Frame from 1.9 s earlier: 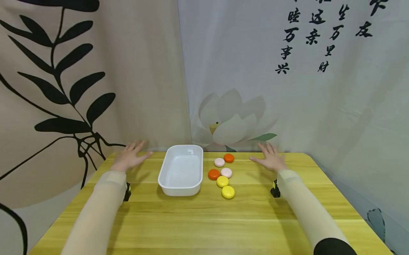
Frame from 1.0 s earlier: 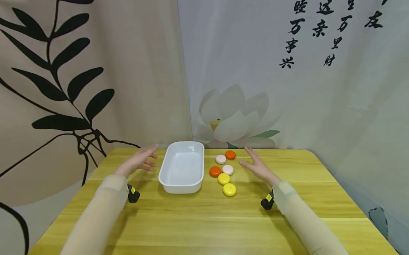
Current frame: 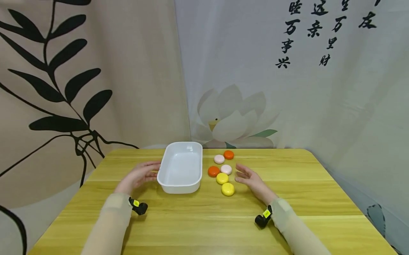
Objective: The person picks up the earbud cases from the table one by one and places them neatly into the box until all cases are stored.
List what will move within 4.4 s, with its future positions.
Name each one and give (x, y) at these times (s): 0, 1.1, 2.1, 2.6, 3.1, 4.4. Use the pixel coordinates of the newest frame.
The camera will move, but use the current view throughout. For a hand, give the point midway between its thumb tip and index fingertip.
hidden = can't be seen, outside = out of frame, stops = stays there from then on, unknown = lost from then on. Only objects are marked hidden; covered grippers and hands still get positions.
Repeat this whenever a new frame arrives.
round yellow earbud case: (228, 189) (228, 189) (229, 188) (228, 183) (226, 175) (220, 154)
right hand: (232, 171) (223, 188) (223, 187) (221, 181) (219, 174) (214, 154)

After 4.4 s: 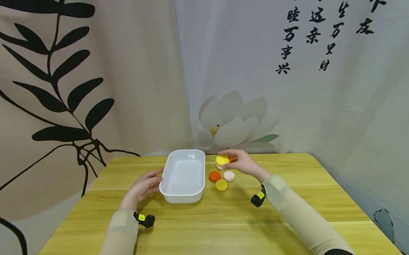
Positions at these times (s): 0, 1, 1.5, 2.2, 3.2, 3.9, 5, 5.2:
round yellow earbud case: (222, 160) (214, 151) (208, 151) (201, 140) (194, 137) (189, 140) (185, 145) (185, 147)
right hand: (217, 160) (210, 152) (202, 151) (195, 141) (188, 138) (183, 140) (179, 145) (179, 146)

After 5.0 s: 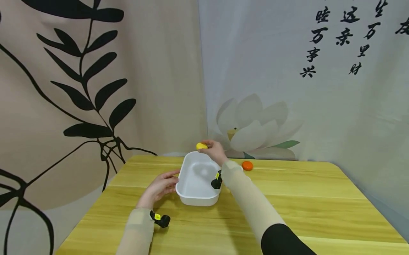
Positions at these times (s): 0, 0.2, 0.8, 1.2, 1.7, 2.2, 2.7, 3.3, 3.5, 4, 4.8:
round yellow earbud case: (202, 147) (201, 148) (201, 151) (201, 152) (200, 153) (199, 154) (199, 156) (198, 159) (197, 160) (196, 163) (195, 167)
right hand: (196, 146) (196, 147) (195, 151) (195, 152) (194, 153) (193, 154) (193, 156) (192, 159) (191, 160) (192, 164) (192, 158)

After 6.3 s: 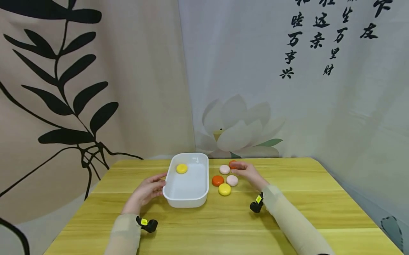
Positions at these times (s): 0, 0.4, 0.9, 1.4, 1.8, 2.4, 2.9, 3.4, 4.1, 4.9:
round pale pink earbud case: (232, 181) (232, 181) (232, 181) (232, 181) (233, 181) (232, 175) (230, 170) (229, 166) (232, 162) (231, 157)
right hand: (227, 167) (228, 173) (226, 178) (226, 180) (226, 181) (226, 174) (224, 170) (223, 166) (226, 162) (226, 156)

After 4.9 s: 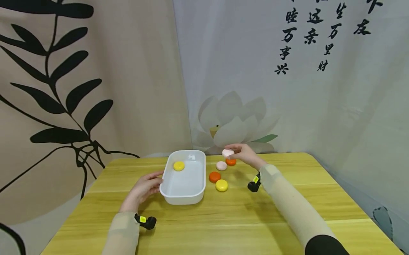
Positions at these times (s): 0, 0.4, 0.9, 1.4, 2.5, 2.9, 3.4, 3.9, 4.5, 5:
round pale pink earbud case: (228, 153) (229, 151) (228, 149) (228, 148) (226, 143) (225, 142) (223, 142) (218, 144) (213, 147) (211, 146)
right hand: (222, 153) (223, 150) (223, 149) (222, 147) (221, 142) (220, 142) (217, 141) (212, 144) (208, 147) (205, 146)

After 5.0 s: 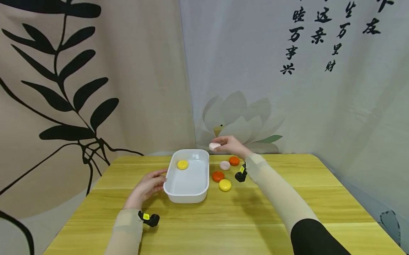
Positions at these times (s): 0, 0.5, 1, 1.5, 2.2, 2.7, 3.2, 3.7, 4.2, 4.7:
round pale pink earbud case: (215, 146) (212, 145) (209, 144) (207, 144) (205, 145) (203, 145) (201, 146) (200, 147) (199, 149) (199, 151)
right hand: (209, 146) (206, 144) (204, 143) (202, 143) (199, 144) (197, 144) (195, 145) (194, 146) (192, 147) (193, 149)

